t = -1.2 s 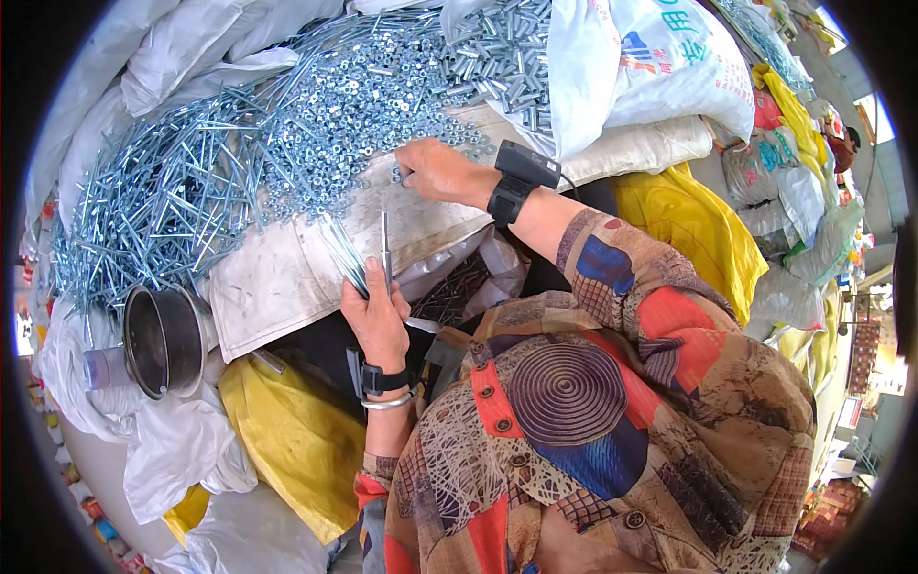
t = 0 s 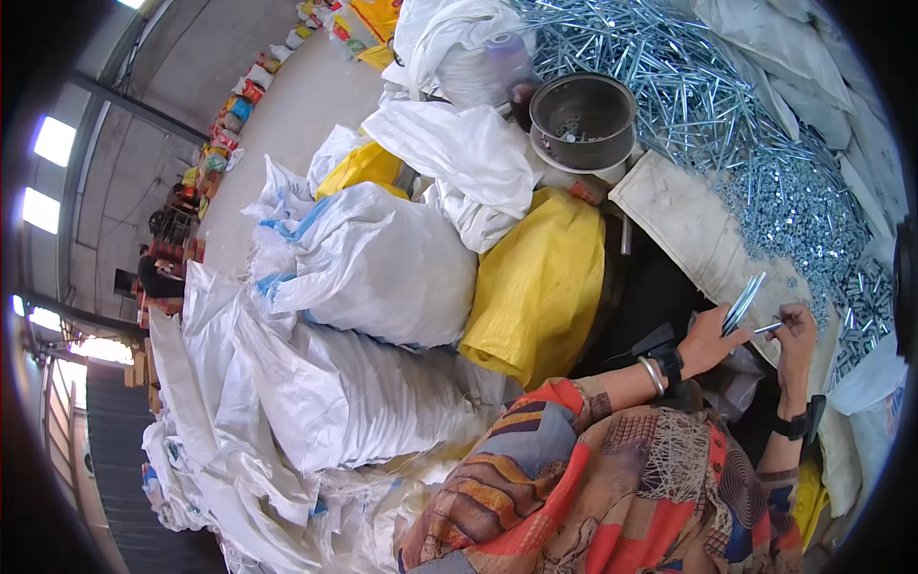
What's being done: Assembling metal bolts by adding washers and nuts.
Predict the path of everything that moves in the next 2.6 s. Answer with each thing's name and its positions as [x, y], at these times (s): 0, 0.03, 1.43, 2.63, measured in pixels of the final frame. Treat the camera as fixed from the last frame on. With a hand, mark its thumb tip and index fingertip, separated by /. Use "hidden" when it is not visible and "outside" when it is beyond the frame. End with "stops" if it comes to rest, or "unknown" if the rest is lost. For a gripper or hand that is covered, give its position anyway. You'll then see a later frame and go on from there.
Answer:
bunch of long metal bolts: [743, 303] [743, 303] [715, 277] [718, 291]
metal bolt with sleeve: [767, 329] [767, 329] [736, 301] [737, 314]
left hand: [747, 332]/[729, 329] [747, 333]/[729, 329] [721, 302]/[714, 312] [725, 316]/[714, 325]
right hand: [775, 323]/[779, 312] [775, 324]/[779, 313] [754, 330]/[754, 324] [793, 279]/[793, 275]

